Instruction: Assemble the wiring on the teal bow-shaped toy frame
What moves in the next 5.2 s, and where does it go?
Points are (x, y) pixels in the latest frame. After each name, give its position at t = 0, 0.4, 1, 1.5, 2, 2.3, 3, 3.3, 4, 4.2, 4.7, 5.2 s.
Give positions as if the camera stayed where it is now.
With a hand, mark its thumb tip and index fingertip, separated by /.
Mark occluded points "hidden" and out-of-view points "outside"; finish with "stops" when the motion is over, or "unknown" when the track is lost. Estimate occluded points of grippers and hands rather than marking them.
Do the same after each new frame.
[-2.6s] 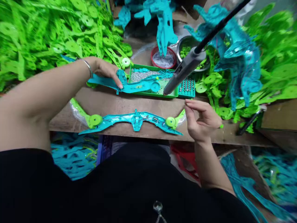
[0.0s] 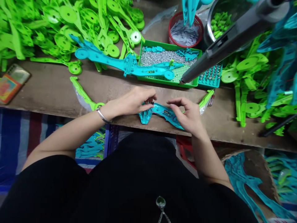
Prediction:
left hand: (152, 106)/(155, 101) (142, 109)/(143, 104) (141, 110)/(141, 111) (153, 112)/(156, 93) (151, 103)/(150, 98) (151, 104)/(150, 98) (152, 104)/(150, 99) (152, 109)/(155, 106) (152, 108)/(154, 106) (154, 110)/(154, 102) (152, 108)/(153, 109) (153, 107)/(155, 110)
right hand: (170, 104)/(168, 103) (153, 108)/(151, 100) (159, 107)/(153, 105) (157, 106)/(149, 104) (170, 111)/(165, 110) (162, 111)/(159, 111) (161, 110)/(158, 110) (161, 110)/(159, 112) (160, 105)/(156, 106) (160, 105)/(157, 106) (160, 109)/(155, 105) (159, 103)/(157, 106)

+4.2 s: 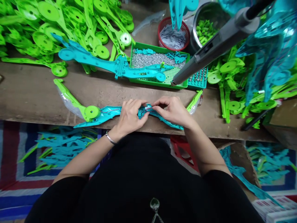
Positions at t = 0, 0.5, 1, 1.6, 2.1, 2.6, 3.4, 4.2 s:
left hand: (148, 112)/(148, 103) (147, 109)/(148, 110) (148, 109)/(149, 112) (145, 110)/(146, 112) (144, 111)/(146, 112) (143, 111)/(147, 112) (144, 110)/(143, 110) (144, 114)/(147, 112)
right hand: (154, 106)/(151, 108) (154, 111)/(149, 107) (153, 105)/(151, 107) (148, 105)/(147, 108) (148, 105)/(146, 107) (150, 105)/(145, 105) (146, 107)/(145, 104) (153, 111)/(149, 112)

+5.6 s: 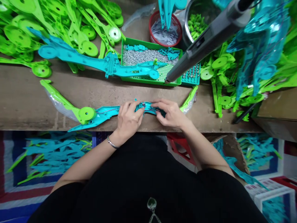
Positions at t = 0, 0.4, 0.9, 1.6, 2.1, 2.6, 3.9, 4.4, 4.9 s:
left hand: (143, 111)/(144, 110) (144, 110)/(145, 109) (144, 110)/(145, 110) (144, 110)/(145, 110) (143, 113)/(147, 109) (145, 119)/(147, 109) (128, 116)/(138, 109) (128, 116)/(136, 113) (132, 123)/(137, 113)
right hand: (158, 111)/(151, 108) (166, 109)/(162, 105) (161, 108)/(159, 106) (160, 106)/(158, 104) (170, 106)/(160, 101) (155, 111)/(149, 107) (152, 108)/(148, 107) stops

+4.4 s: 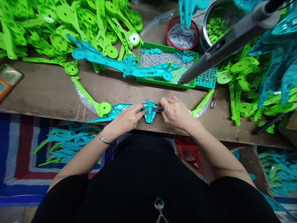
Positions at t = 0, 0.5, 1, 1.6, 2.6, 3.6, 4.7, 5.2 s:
teal bow-shaped toy frame with green arms: (150, 110) (150, 110) (149, 107) (150, 106) (152, 105) (152, 104) hidden (153, 104)
small red-handled screwdriver: (213, 102) (213, 102) (213, 102) (213, 102) (213, 102) (213, 102) (114, 111) (113, 111)
left hand: (140, 114)/(147, 112) (143, 121)/(148, 112) (154, 123)/(155, 109) (154, 120)/(157, 108) (157, 118)/(157, 106) (156, 117)/(158, 107) unknown
right hand: (163, 109)/(159, 107) (164, 109)/(159, 107) (166, 109)/(157, 102) (182, 125)/(181, 112) (148, 73)/(139, 63) (188, 102)/(183, 101) (118, 121)/(109, 118) (124, 117)/(115, 113)

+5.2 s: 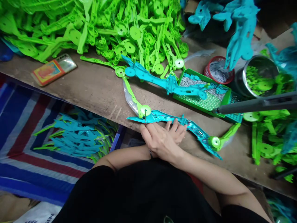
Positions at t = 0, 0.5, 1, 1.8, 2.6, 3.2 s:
small red-handled screwdriver: (145, 119) (155, 100) (139, 99) (135, 102) (138, 102) (144, 100)
right hand: (156, 128)/(147, 121) (153, 105)/(147, 104) (146, 106)/(134, 101) (129, 107)/(135, 110) (134, 110)/(138, 111) (137, 108)/(142, 109)

